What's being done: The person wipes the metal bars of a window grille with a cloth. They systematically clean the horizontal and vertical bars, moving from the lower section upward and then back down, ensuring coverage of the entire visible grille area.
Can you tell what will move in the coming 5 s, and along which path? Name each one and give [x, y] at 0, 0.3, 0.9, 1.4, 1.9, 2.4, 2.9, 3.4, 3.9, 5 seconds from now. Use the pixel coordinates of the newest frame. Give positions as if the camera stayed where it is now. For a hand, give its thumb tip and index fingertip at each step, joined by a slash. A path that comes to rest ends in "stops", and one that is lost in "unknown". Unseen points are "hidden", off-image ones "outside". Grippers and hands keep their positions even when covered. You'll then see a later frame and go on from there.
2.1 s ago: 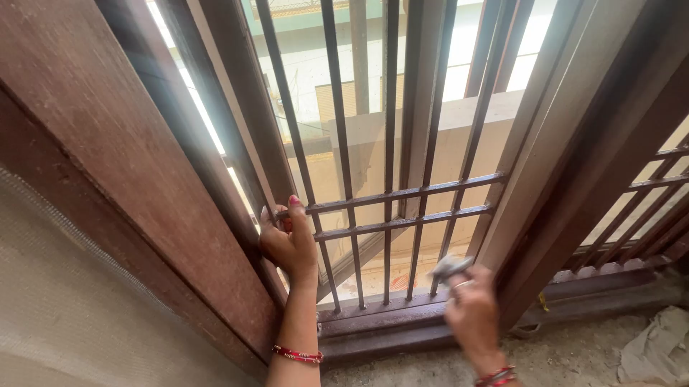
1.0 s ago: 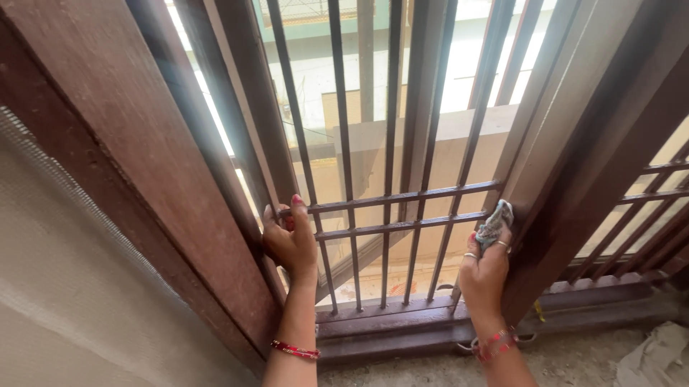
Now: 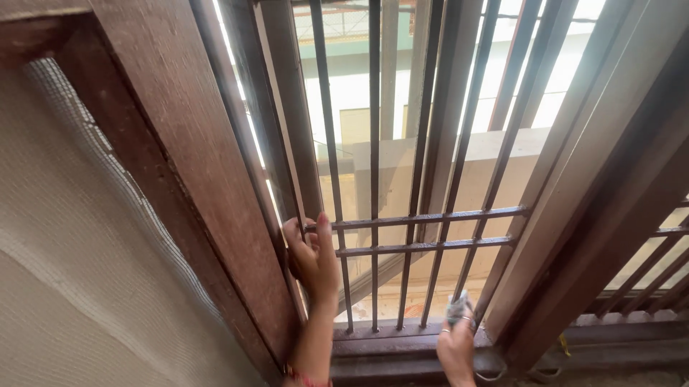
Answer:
small blue-grey cloth: [460, 310] [425, 309] [330, 275] [335, 292] [339, 273] [347, 311] [380, 280] [396, 269] [410, 264] [437, 292]
left hand: [324, 220]/[315, 227] [426, 327]/[393, 293] [334, 299]/[327, 269] [339, 307]/[326, 289] [362, 279]/[347, 263] [359, 315]/[351, 314] [389, 289]/[388, 284] [404, 283]/[390, 266] [417, 271]/[405, 257] [440, 299]/[432, 284]
right hand: [448, 319]/[464, 301] [431, 329]/[436, 300] [505, 254]/[517, 235] [521, 246]/[493, 258] [517, 243]/[492, 257] [517, 242]/[494, 259] [518, 241]/[494, 257] [516, 241]/[494, 260] stops

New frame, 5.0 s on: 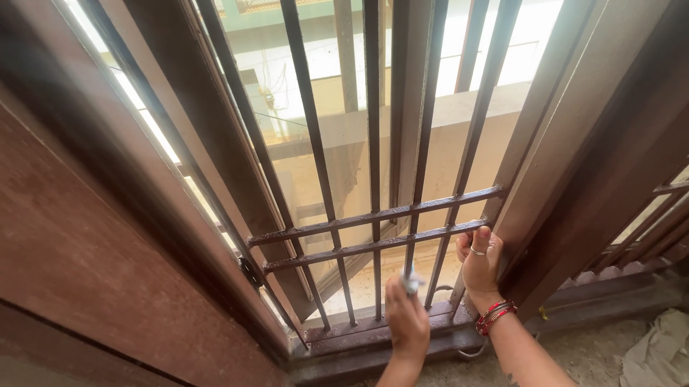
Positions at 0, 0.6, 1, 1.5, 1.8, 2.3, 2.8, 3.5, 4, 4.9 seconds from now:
small blue-grey cloth: [411, 283] [456, 243] [423, 304] [274, 271] [287, 295] [331, 336] [321, 311] [328, 302] [345, 335] [410, 264]
left hand: [415, 289]/[405, 274] [456, 252]/[448, 237] [420, 319]/[416, 296] [284, 280]/[256, 261] [298, 308]/[279, 288] [338, 346]/[330, 330] [333, 347]/[321, 316] [282, 237]/[289, 248] [266, 247]/[279, 256] [267, 246]/[280, 245]
right hand: [487, 229]/[465, 246] [494, 235]/[465, 241] [488, 232]/[463, 247] [497, 231]/[470, 245] [496, 229]/[470, 242] [471, 240]/[467, 240] [342, 340]/[325, 315] [358, 331]/[336, 314] [363, 349]/[351, 346] [431, 299]/[414, 283]

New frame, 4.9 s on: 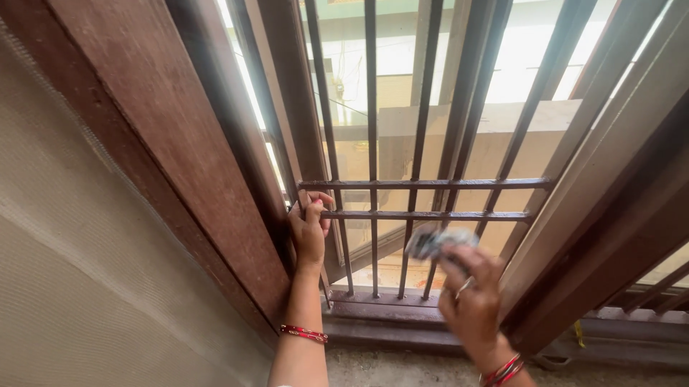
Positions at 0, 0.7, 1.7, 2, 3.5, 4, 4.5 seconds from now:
small blue-grey cloth: [439, 243] [465, 241] [481, 281] [478, 306] [362, 248] [362, 292] [393, 262]
left hand: [318, 203]/[329, 204] [311, 196]/[319, 193] stops
right hand: [454, 278]/[440, 259] [470, 260]/[476, 246] [477, 299]/[481, 284] [483, 327]/[493, 315] [373, 275]/[360, 254] [380, 306]/[364, 284] [398, 279]/[392, 260]

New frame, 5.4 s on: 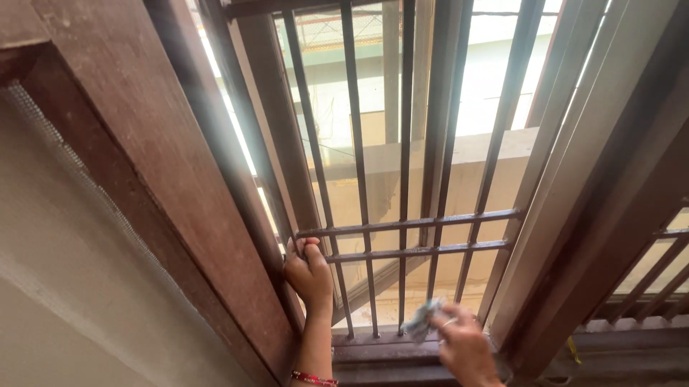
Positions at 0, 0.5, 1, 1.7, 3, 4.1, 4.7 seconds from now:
small blue-grey cloth: [424, 319] [442, 321] [484, 280] [382, 342] [445, 348] [344, 321] [357, 330]
left hand: [306, 246]/[315, 241] [307, 247]/[315, 242] [306, 244]/[316, 239] [309, 240]/[319, 238] [441, 354]/[436, 331] [351, 335]/[336, 318] [353, 334]/[345, 322]
right hand: [441, 332]/[428, 313] [453, 337]/[441, 314] [484, 301]/[481, 273] [381, 366]/[384, 344] [465, 352]/[451, 338] [512, 242]/[488, 256] [510, 241]/[488, 255]

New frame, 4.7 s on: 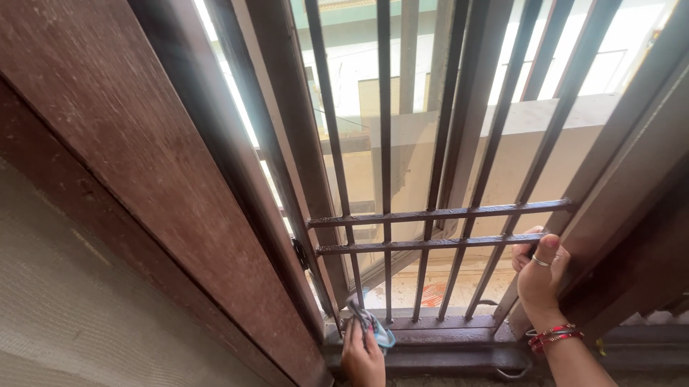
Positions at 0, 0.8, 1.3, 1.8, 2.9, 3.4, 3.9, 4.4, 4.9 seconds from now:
small blue-grey cloth: [370, 324] [402, 326] [429, 296] [465, 267] [490, 300] [357, 278] [372, 309] [410, 263] [384, 319]
left hand: [366, 328]/[358, 314] [404, 331]/[382, 313] [429, 293]/[418, 279] [469, 281]/[450, 257] [485, 301]/[473, 280] [368, 290]/[336, 274] [373, 312]/[371, 305] [408, 260]/[404, 258] [380, 319]/[372, 301]

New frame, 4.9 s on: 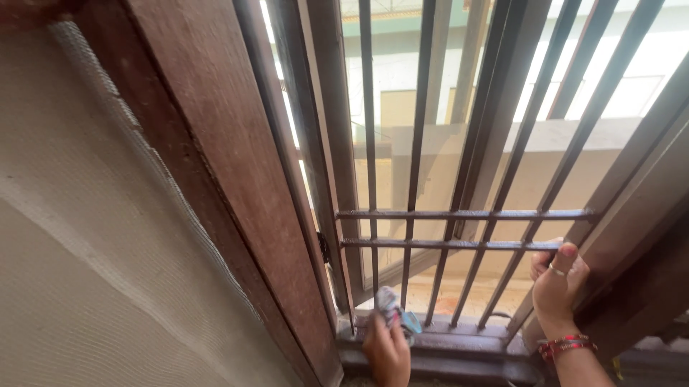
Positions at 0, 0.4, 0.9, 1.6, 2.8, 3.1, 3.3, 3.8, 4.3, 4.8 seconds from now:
small blue-grey cloth: [395, 313] [354, 265] [371, 331] [360, 249] [415, 263] [420, 315] [465, 252] [471, 279] [463, 325] [516, 296]
left hand: [392, 313]/[384, 295] [354, 267]/[345, 248] [370, 342]/[357, 324] [372, 255]/[324, 228] [396, 194]/[338, 193] [366, 193]/[335, 186] [368, 195]/[333, 188] [398, 207]/[335, 192] [393, 209]/[339, 198] [389, 211]/[337, 200]
right hand: [575, 253]/[544, 266] [576, 252]/[545, 266] [540, 266]/[544, 266] [379, 284]/[376, 261] [441, 285]/[429, 275] [443, 322]/[426, 307] [484, 277]/[472, 265] [493, 306]/[485, 296] [485, 340]/[472, 331] [521, 323]/[521, 308]

